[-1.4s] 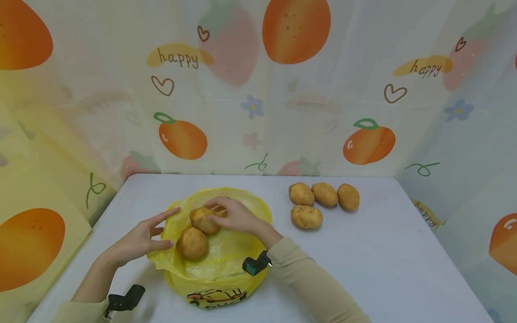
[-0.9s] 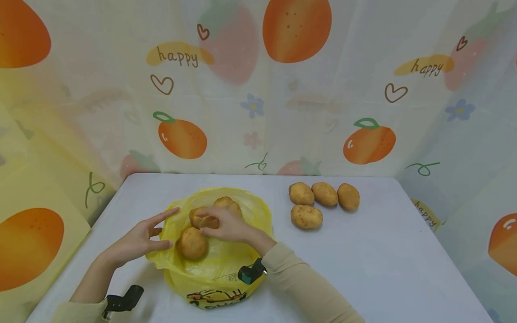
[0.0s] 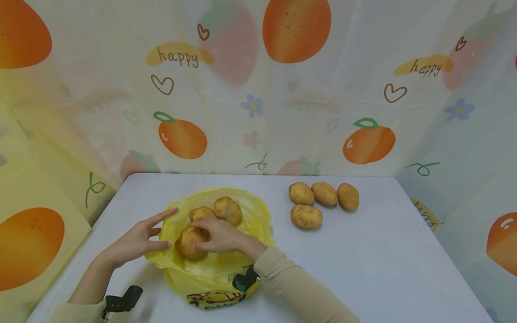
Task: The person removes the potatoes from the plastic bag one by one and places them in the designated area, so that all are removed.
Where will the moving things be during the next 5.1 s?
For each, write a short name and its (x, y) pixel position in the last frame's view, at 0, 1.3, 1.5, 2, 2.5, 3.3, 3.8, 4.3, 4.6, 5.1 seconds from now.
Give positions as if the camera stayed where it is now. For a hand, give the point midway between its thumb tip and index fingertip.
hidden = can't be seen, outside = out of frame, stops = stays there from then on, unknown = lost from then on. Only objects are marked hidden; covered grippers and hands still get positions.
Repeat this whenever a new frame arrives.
yellow-brown potato: (193, 243) (191, 242) (191, 244) (195, 250) (196, 252) (200, 246) (207, 235) (221, 224) (234, 219) (254, 213)
right hand: (188, 234) (185, 242) (185, 244) (193, 246) (189, 248) (192, 242) (199, 231) (214, 221) (227, 216) (251, 210)

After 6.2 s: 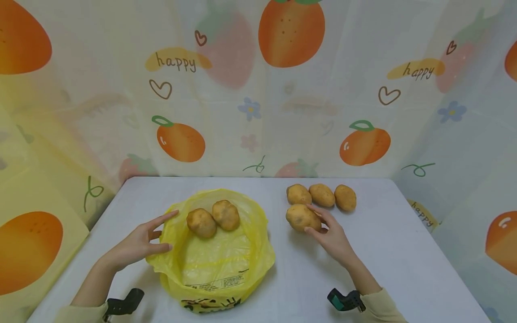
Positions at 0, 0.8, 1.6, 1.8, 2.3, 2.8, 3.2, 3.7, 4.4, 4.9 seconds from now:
yellow-brown potato: (303, 218) (331, 215) (336, 219) stops
right hand: (301, 217) (328, 212) (333, 216) (332, 216) (331, 215) (330, 214) (332, 211) (320, 202) (289, 199) (264, 199)

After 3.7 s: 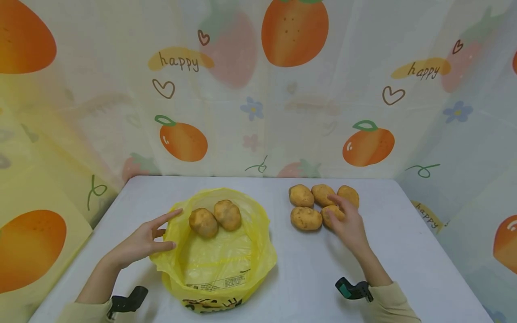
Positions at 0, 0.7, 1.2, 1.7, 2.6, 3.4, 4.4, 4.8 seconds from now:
right hand: (322, 203) (291, 200) (266, 200) (246, 196) (219, 199) (218, 204) (223, 210) (223, 211)

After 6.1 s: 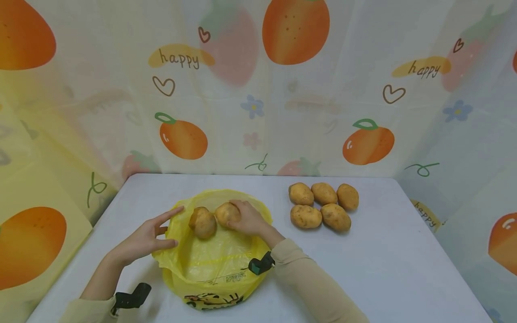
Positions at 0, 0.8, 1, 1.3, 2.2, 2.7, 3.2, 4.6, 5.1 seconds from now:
yellow-brown potato: (229, 214) (230, 209) (231, 207) (237, 208) (265, 210) (283, 218) (297, 229) (312, 241) (313, 241)
right hand: (224, 210) (225, 205) (227, 203) (232, 204) (261, 209) (279, 216) (293, 227) (307, 238) (308, 237)

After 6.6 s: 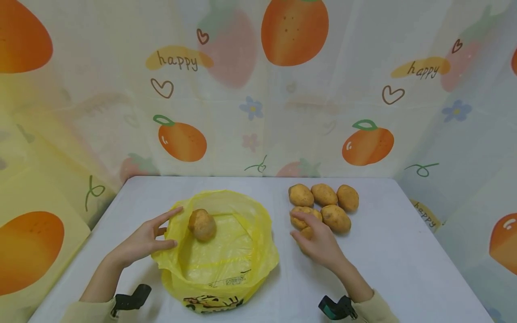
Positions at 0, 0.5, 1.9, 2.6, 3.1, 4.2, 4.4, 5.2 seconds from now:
right hand: (286, 223) (263, 213) (212, 201) (203, 209) (201, 215) (199, 221) stops

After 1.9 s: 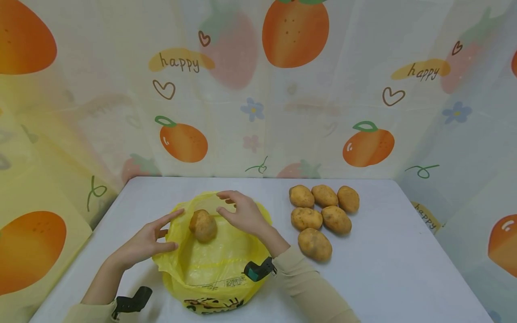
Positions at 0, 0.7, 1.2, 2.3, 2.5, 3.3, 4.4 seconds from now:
right hand: (213, 201) (204, 209) (202, 215) (200, 222) (201, 222) (202, 224) (202, 219)

